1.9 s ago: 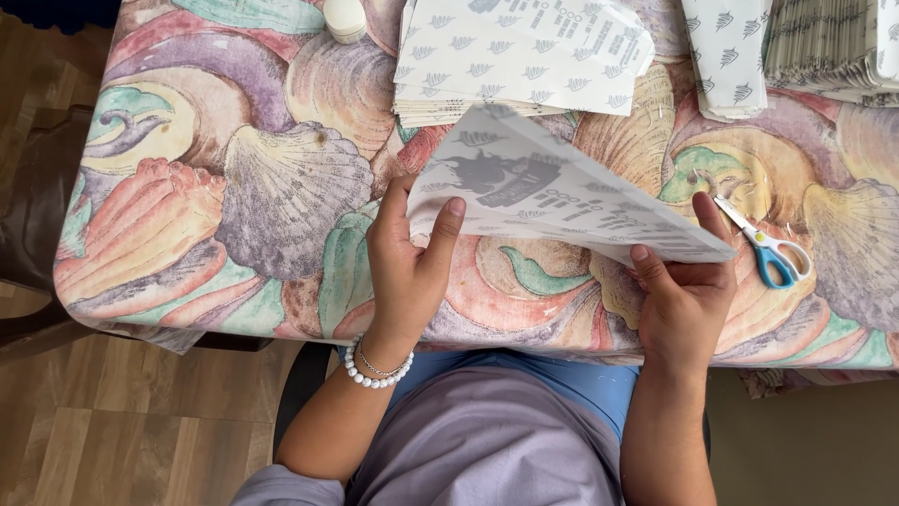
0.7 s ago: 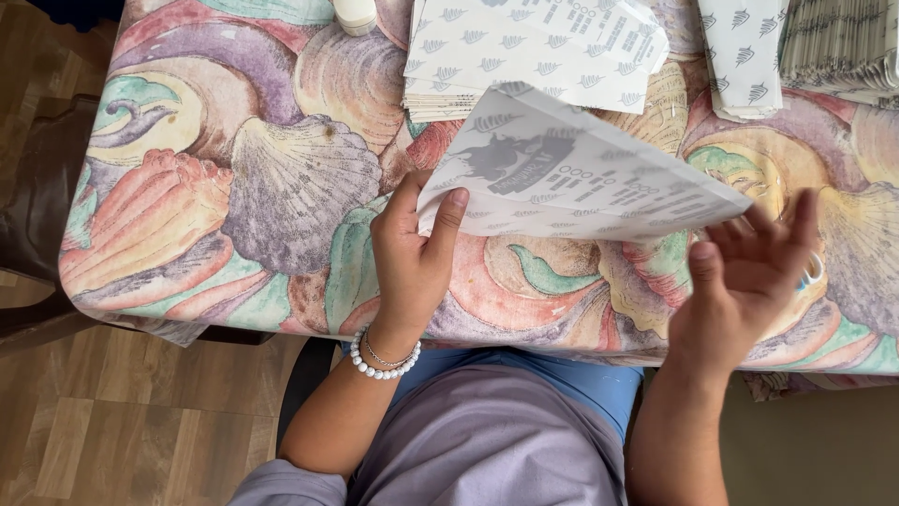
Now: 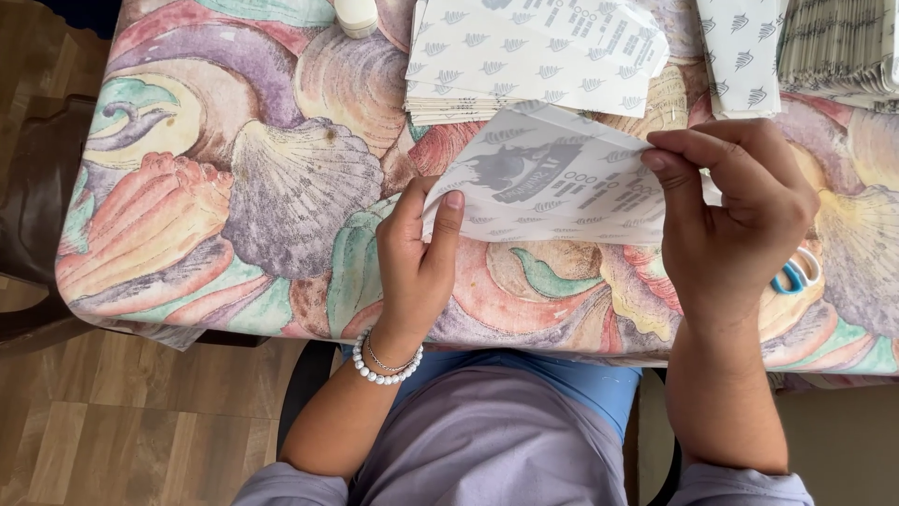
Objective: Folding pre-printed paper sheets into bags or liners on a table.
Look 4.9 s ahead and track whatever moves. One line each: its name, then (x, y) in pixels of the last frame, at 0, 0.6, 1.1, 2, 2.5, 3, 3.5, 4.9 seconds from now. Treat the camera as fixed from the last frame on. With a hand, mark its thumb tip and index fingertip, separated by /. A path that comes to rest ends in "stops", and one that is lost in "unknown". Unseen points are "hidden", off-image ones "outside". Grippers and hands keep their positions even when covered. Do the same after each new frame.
white leaf-printed paper sheet: (559, 183) (547, 304) (542, 297) (532, 296) (529, 293) (533, 297) (544, 304) (546, 298)
left hand: (454, 197)/(460, 195) (425, 273)/(418, 233) (448, 209)/(461, 205) (451, 211)/(468, 215) (451, 224)/(418, 245) (436, 225)/(419, 241) (464, 248)/(496, 208) (490, 269)/(505, 214)
right hand: (651, 136)/(660, 139) (565, 218)/(557, 224) (537, 214)/(538, 212) (561, 229)/(512, 214) (547, 231)/(493, 218) (556, 229)/(494, 222) (556, 223)/(497, 225) (644, 242)/(595, 227)

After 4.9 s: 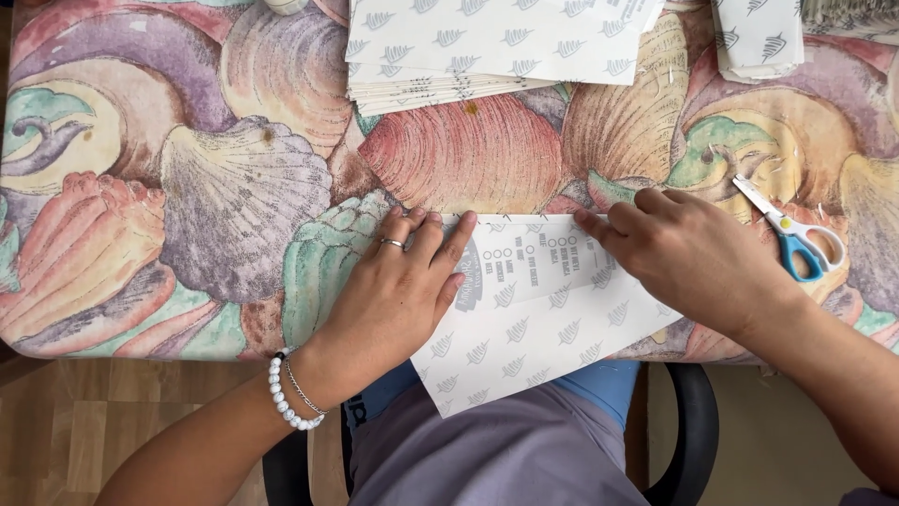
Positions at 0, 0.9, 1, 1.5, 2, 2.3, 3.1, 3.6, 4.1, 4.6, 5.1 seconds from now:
left hand: (462, 275)/(472, 214) (490, 256)/(520, 209) (491, 259)/(525, 213) (441, 230)/(461, 218) (446, 236)/(475, 225) (447, 221)/(482, 216) (367, 240)/(383, 215) (512, 255)/(560, 208) (514, 268)/(540, 218) (524, 272)/(554, 216) (536, 261)/(568, 210)
right hand: (638, 231)/(582, 215) (603, 237)/(610, 227) (602, 235)/(608, 225) (603, 237)/(607, 225) (606, 239)/(606, 224) (637, 228)/(557, 203) (631, 227)/(553, 211) (624, 232)/(564, 210) (637, 227)/(640, 233) (654, 225)/(635, 224) (652, 225)/(650, 238)

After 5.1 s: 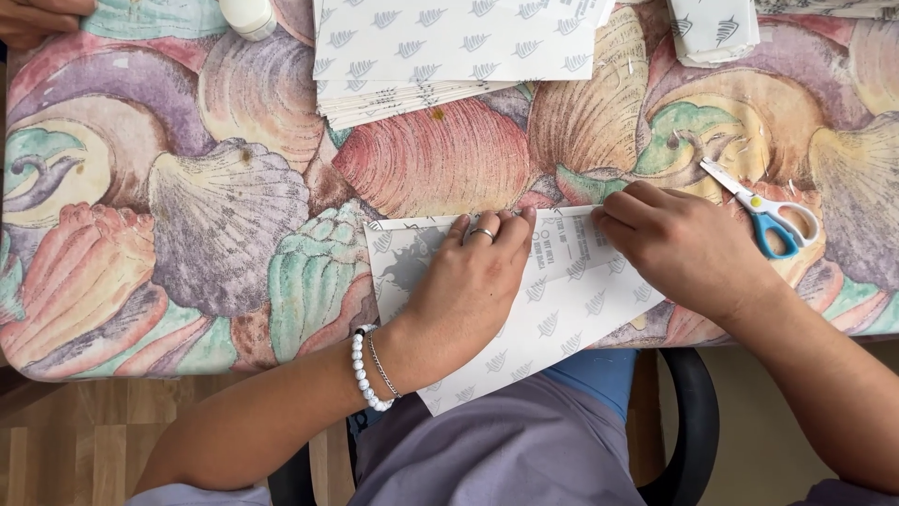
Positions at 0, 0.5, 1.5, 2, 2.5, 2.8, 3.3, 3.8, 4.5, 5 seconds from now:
white leaf-printed paper sheet: (517, 295) (515, 298) (527, 297) (527, 298) (521, 303) (523, 310) (505, 315) (632, 261) (565, 229) (547, 250)
left hand: (506, 259)/(532, 207) (504, 260)/(527, 208) (519, 255)/(544, 213) (525, 246)/(547, 211) (533, 223)/(529, 231) (536, 230)/(539, 228) (514, 234)/(550, 228) (524, 251)/(535, 226) (384, 372)/(292, 218) (418, 231)/(429, 212)
right hand: (619, 216)/(618, 229) (638, 214)/(565, 203) (626, 224)/(548, 207) (705, 221)/(640, 209) (716, 292)/(734, 241) (702, 297)/(707, 243) (699, 292)/(705, 241) (627, 297)/(673, 227) (715, 268)/(739, 167) (604, 193)/(598, 197)

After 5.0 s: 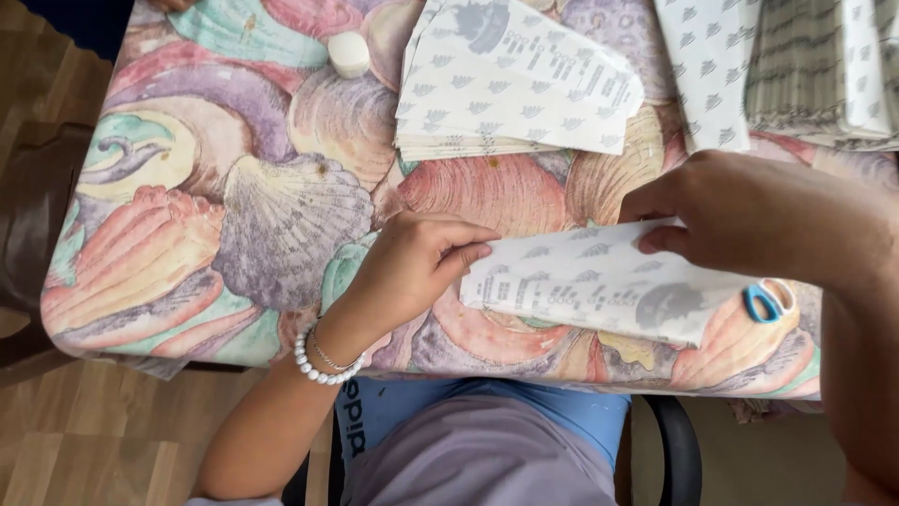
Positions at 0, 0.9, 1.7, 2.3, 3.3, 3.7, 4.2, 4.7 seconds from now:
white leaf-printed paper sheet: (597, 281) (582, 276) (590, 284) (577, 285) (576, 289) (576, 287) (582, 277) (576, 285)
left hand: (488, 250)/(497, 237) (475, 287)/(490, 281) (456, 305)/(473, 301) (468, 307)/(475, 310) (467, 315)/(472, 315) (472, 319)/(478, 320) (478, 316)/(485, 308) (480, 318)/(480, 315)
right hand: (649, 240)/(639, 244) (501, 367)/(502, 323) (541, 316)/(520, 306) (567, 319)/(557, 315) (642, 332)/(624, 322) (641, 330)/(625, 324) (512, 303)/(503, 253) (690, 255)/(668, 252)

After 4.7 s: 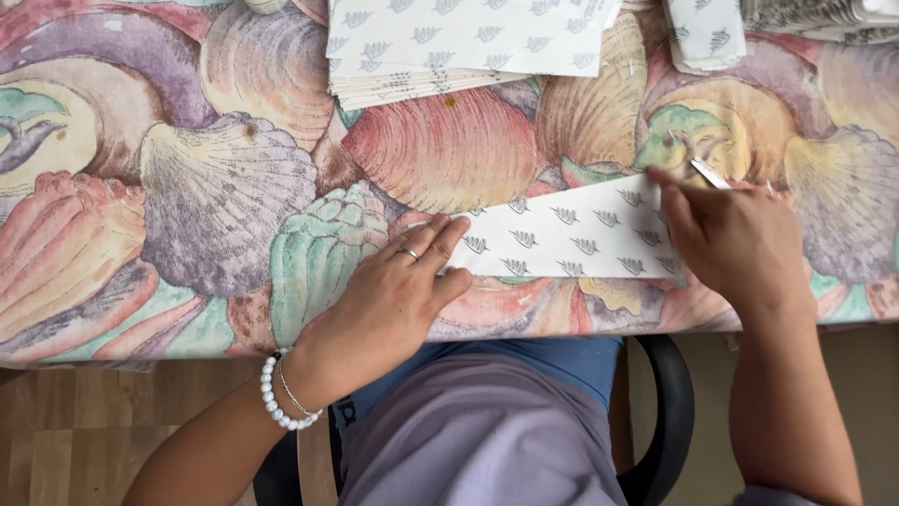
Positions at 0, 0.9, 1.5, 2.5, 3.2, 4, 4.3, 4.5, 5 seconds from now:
white leaf-printed paper sheet: (555, 236) (545, 235) (548, 235) (551, 231) (551, 232) (541, 238) (544, 237) (532, 237) (544, 238)
left hand: (451, 285)/(451, 281) (460, 283)/(477, 283) (445, 284)/(476, 276) (449, 285)/(490, 258) (466, 288)/(513, 277) (450, 279)/(472, 273) (457, 279)/(469, 271) stops
right hand: (679, 189)/(655, 187) (621, 270)/(608, 273) (608, 272)/(597, 267) (643, 204)/(637, 180) (589, 284)/(574, 277) (599, 278)/(602, 272) (603, 272)/(599, 275) (546, 276)/(539, 225) (649, 202)/(636, 192)

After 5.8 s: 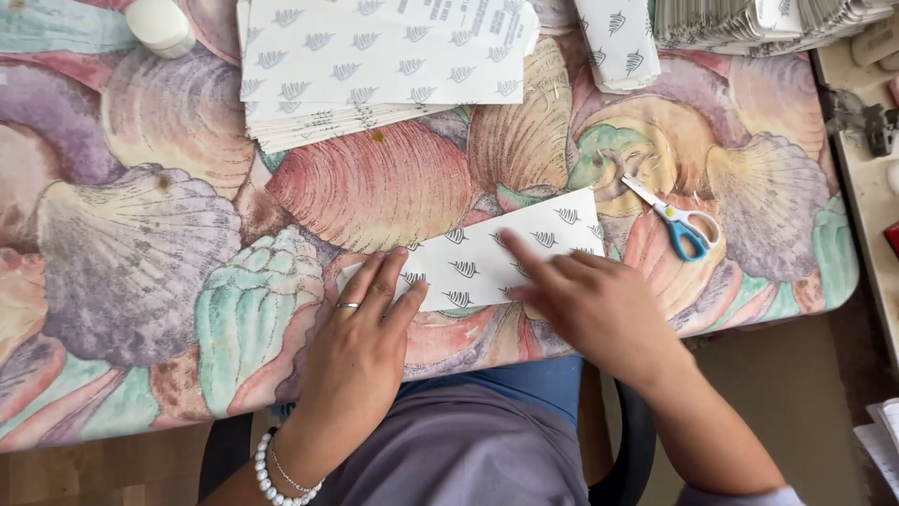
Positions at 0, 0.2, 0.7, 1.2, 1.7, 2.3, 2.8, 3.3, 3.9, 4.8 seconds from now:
white leaf-printed paper sheet: (478, 263) (477, 253) (504, 259) (515, 184) outside outside stops
white leaf-printed paper sheet: (386, 49) (386, 49) (386, 49) (386, 49) (386, 49) (364, 9) (377, 21) (376, 36) outside (373, 3)
left hand: (399, 319)/(424, 288) (403, 316)/(424, 286) (421, 292)/(411, 288) (451, 231)/(446, 209) (634, 7)/outside (238, 20)/outside (357, 94)/(336, 47) (335, 102)/(345, 110) (319, 66)/(324, 49) (371, 96)/(347, 31)
right hand: (515, 299)/(505, 234) (454, 286)/(450, 224) (594, 201)/(589, 210) (677, 191)/(669, 178) (689, 186)/(684, 170) (395, 107)/(387, 94) (415, 53)/(423, 41) (418, 73)/(397, 70) (416, 52)/(414, 49) (405, 55)/(410, 54)

